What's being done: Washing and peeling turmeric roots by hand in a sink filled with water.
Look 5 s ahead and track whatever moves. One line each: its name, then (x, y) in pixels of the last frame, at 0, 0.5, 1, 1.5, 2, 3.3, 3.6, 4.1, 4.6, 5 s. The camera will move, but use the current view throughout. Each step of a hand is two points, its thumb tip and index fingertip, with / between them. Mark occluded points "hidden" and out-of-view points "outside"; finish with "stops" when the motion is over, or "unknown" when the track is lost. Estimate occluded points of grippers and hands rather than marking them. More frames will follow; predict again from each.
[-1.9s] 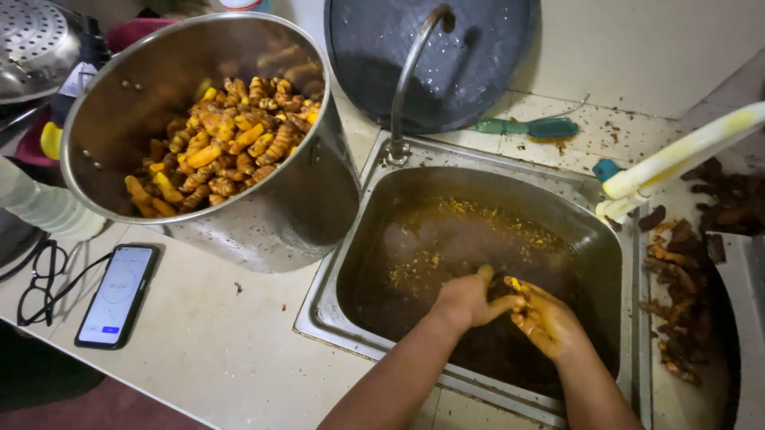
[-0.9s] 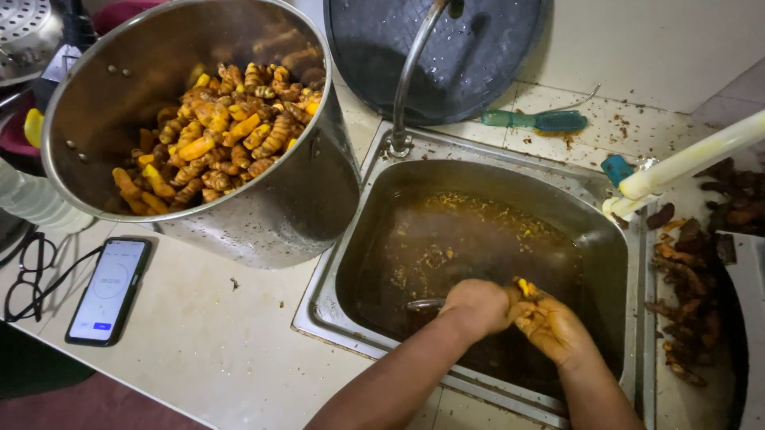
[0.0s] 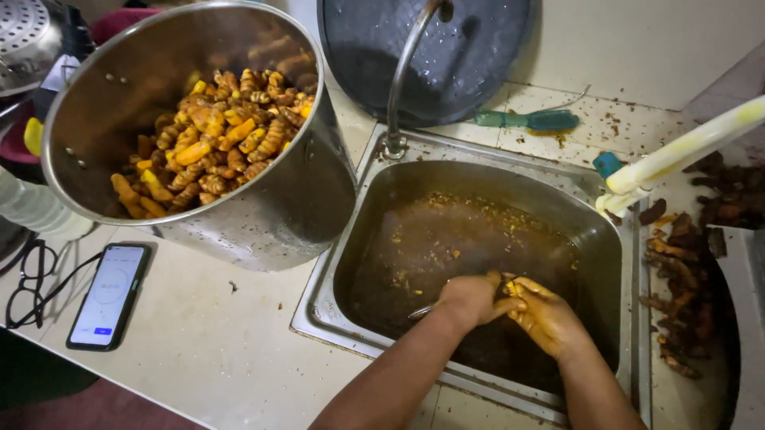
small metal knife: (424, 312) (428, 308) (428, 304) (412, 300) (496, 274) (425, 309) (430, 307) (427, 304) (470, 293) (504, 284)
turmeric root piece: (513, 289) (520, 286) (521, 285) (528, 289) (524, 286) (519, 290) (521, 291) (520, 290) (530, 290) (521, 286)
left hand: (526, 305)/(494, 287) (525, 303)/(500, 289) (523, 304)/(502, 299) (494, 291)/(470, 294) (500, 280)/(490, 271) (521, 306)/(496, 280) (519, 309)/(505, 295) (518, 308)/(505, 291) (467, 290)/(453, 290) (513, 294)/(520, 273)
right hand: (516, 289)/(510, 280) (526, 291)/(518, 275) (526, 292)/(520, 275) (533, 288)/(529, 274) (532, 286)/(524, 272) (522, 288)/(521, 282) (522, 291)/(518, 286) (522, 292)/(516, 284) (534, 286)/(528, 270) (527, 288)/(523, 275)

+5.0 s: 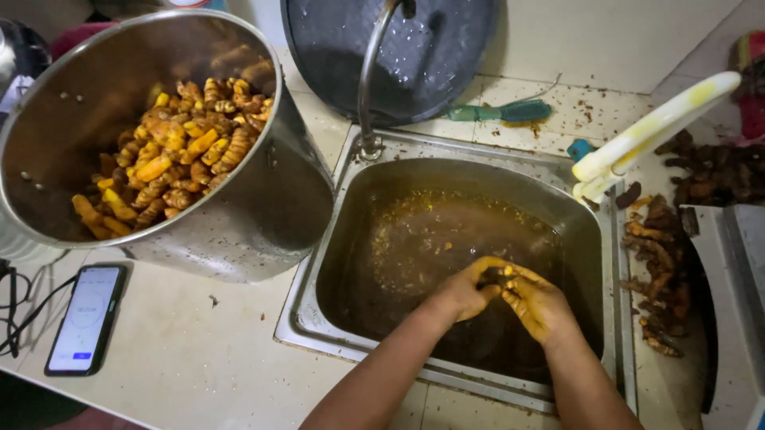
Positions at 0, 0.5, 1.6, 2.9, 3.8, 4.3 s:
small metal knife: (490, 276) (487, 273) (481, 270) hidden hidden (394, 307)
left hand: (499, 285)/(505, 264) (495, 277)/(501, 269) (493, 274)/(497, 262) (491, 275)/(493, 269) (467, 276)/(447, 266) (455, 279)/(455, 271)

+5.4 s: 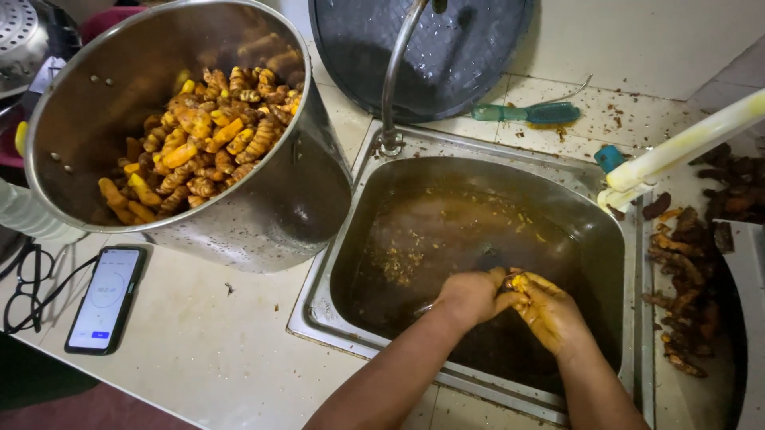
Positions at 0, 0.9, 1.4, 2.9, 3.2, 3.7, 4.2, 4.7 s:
small metal knife: (427, 308) (431, 290) (432, 296) (429, 293) (427, 298) (423, 304) (422, 307) (421, 312)
turmeric root piece: (516, 282) (503, 277) (488, 270) (497, 259) (497, 256) (491, 257) (487, 253) (487, 250)
left hand: (520, 299)/(499, 280) (484, 283)/(487, 259) (485, 282)/(485, 256) (489, 286)/(498, 244) (485, 286)/(489, 258) (484, 281)/(493, 241) (480, 282)/(493, 251) (479, 286)/(486, 268)
right hand: (523, 281)/(516, 273) (510, 294)/(494, 271) (492, 287)/(489, 279) (498, 264)/(491, 259) (490, 269)/(487, 258) (486, 274)/(482, 256) (480, 272)/(478, 253) (479, 263)/(476, 254)

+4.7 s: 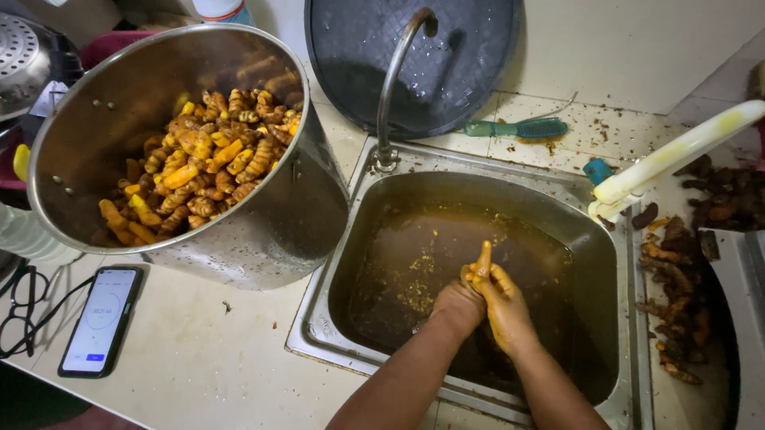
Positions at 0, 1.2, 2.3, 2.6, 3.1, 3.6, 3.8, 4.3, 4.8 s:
small metal knife: (420, 326) (417, 326) hidden hidden hidden (416, 318) (415, 315) (421, 309) (423, 311)
turmeric root piece: (483, 263) (484, 264) (485, 269) (482, 266) (480, 266) (477, 274) (479, 273) (484, 281) (487, 275)
left hand: (476, 299)/(482, 280) (479, 298)/(481, 289) (477, 302)/(475, 296) (477, 296)/(478, 292) (474, 300)/(478, 265) (462, 296)/(469, 264) (466, 292)/(471, 253) (475, 295)/(476, 262) (470, 301)/(476, 274)
right hand: (476, 277)/(472, 267) (474, 285)/(471, 266) (473, 292)/(469, 268) (470, 285)/(468, 263) (468, 291)/(465, 261) (477, 284)/(478, 281) (477, 290)/(478, 288) (485, 289)/(488, 293) (491, 280)/(493, 278)

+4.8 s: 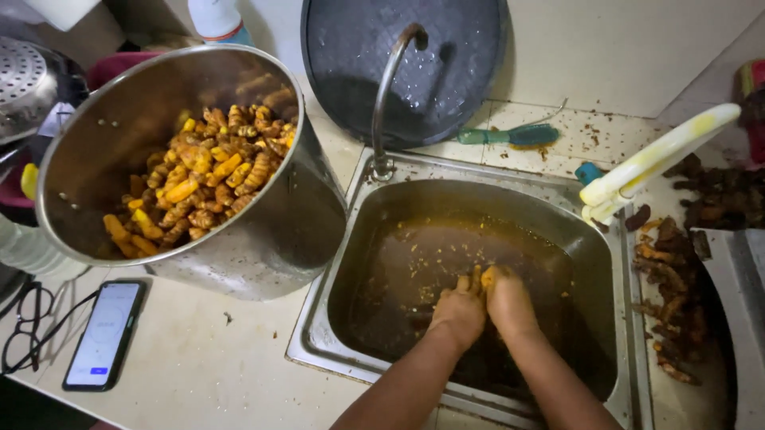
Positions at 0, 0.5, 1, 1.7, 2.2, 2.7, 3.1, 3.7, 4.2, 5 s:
left hand: (468, 304)/(474, 277) (473, 302)/(482, 281) (474, 300)/(481, 279) (474, 299)/(477, 286) (473, 302)/(476, 287) (480, 305)/(477, 294) (484, 313)/(475, 302) (485, 310)/(478, 301) (481, 303)/(477, 301) (481, 304)/(477, 297)
right hand: (488, 283)/(490, 281) (489, 279)/(491, 276) (484, 280)/(484, 279) (483, 280)/(478, 271) (489, 272)/(479, 273) (495, 273)/(485, 283) (489, 284)/(489, 290) (492, 280)/(487, 289) (490, 277)/(486, 286) (500, 268)/(489, 284)

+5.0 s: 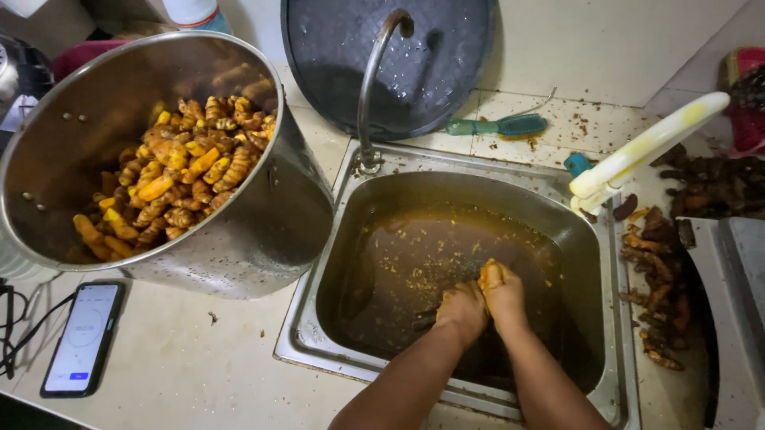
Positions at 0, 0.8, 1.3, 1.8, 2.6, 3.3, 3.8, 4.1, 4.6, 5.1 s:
small metal knife: (426, 319) (414, 315) (411, 316) (412, 316) (409, 320) (409, 316) (411, 315) (428, 295) (461, 259) (461, 257)
turmeric root piece: (490, 272) (475, 265) (470, 267) (471, 264) (466, 271) (465, 274) (475, 273) (480, 272) (489, 269) (477, 272)
left hand: (473, 298)/(469, 291) (465, 292)/(460, 274) (459, 293)/(458, 282) (467, 287)/(463, 278) (452, 297)/(457, 267) (462, 298)/(461, 260) (465, 298)/(468, 276) (424, 303)/(424, 307) (463, 273)/(453, 259) (457, 274)/(459, 256)
right hand: (491, 262)/(480, 279) (476, 265)/(467, 263) (469, 275)/(460, 256) (469, 268)/(461, 254) (466, 282)/(472, 278) (470, 278)/(468, 277) (476, 274)/(477, 276) (488, 308)/(488, 300) (488, 273)/(486, 262) (483, 271)/(480, 266)

